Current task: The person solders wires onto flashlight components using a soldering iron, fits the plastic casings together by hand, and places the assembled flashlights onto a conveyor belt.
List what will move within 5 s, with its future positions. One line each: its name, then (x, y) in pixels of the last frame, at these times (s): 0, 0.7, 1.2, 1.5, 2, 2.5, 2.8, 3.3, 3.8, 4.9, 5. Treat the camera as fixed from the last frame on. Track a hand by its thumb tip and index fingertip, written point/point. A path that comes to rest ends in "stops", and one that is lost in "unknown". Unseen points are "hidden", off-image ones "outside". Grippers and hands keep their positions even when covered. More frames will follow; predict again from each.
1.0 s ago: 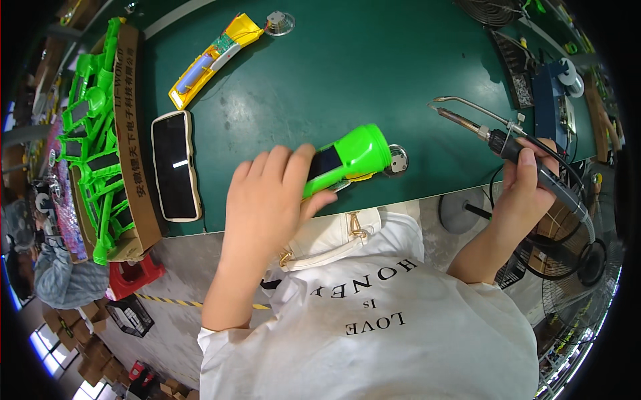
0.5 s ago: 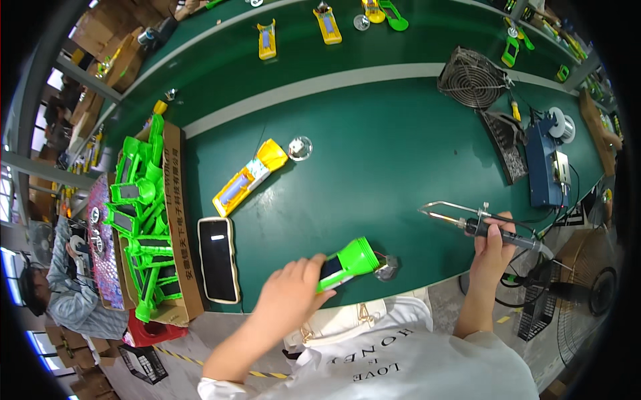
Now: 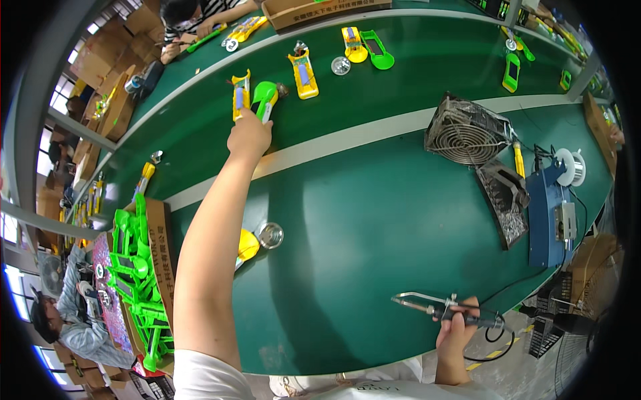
soldering iron with solder feed tube: (449, 312) (448, 323) (460, 313) (462, 312) (459, 315) (458, 314) (459, 315) (461, 316) (461, 313) (474, 295) (481, 292)
green flashlight casing with solar panel: (263, 102) (253, 118) (253, 118) (253, 118) (252, 112) (254, 108) (270, 112) stops
yellow flashlight body with reflector: (303, 74) (317, 70) (317, 233) (330, 256) stops
yellow flashlight body without reflector: (240, 95) (240, 95) (240, 95) (240, 95) (240, 95) (240, 95) (240, 95) (240, 95) (270, 78) (217, 210) (217, 210)
left hand: (272, 124)/(247, 114) (312, 89)/(291, 74) (305, 273)/(285, 241) (279, 263)/(278, 210) (241, 127)/(240, 129) (244, 120)/(245, 121) (244, 113)/(243, 118) (273, 92)/(271, 102) (283, 85)/(272, 97) (210, 257)/(206, 236) (226, 274)/(223, 253)
right hand: (455, 313)/(457, 311) (462, 324)/(459, 320) (481, 313)/(472, 308) (482, 313)/(473, 307) (475, 317)/(472, 309) (474, 316)/(472, 307) (476, 318)/(475, 308) (478, 317)/(476, 309) (467, 313)/(466, 315) (492, 299)/(483, 293) (497, 298)/(487, 292)

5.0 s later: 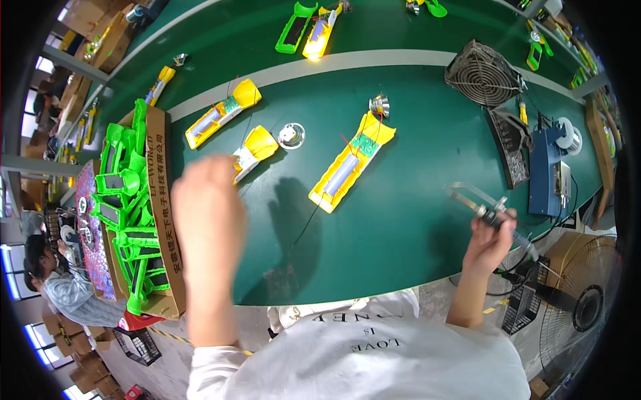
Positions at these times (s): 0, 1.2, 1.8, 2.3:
soldering iron with solder feed tube: (491, 217) (446, 163) (427, 169) (426, 170)
left hand: (229, 183)/(227, 159) (349, 167)/(349, 166) (342, 171)/(339, 169) (340, 171)/(337, 174)
right hand: (507, 225)/(497, 218) (455, 160)/(451, 154) (432, 169)/(432, 162) (431, 170)/(432, 162)

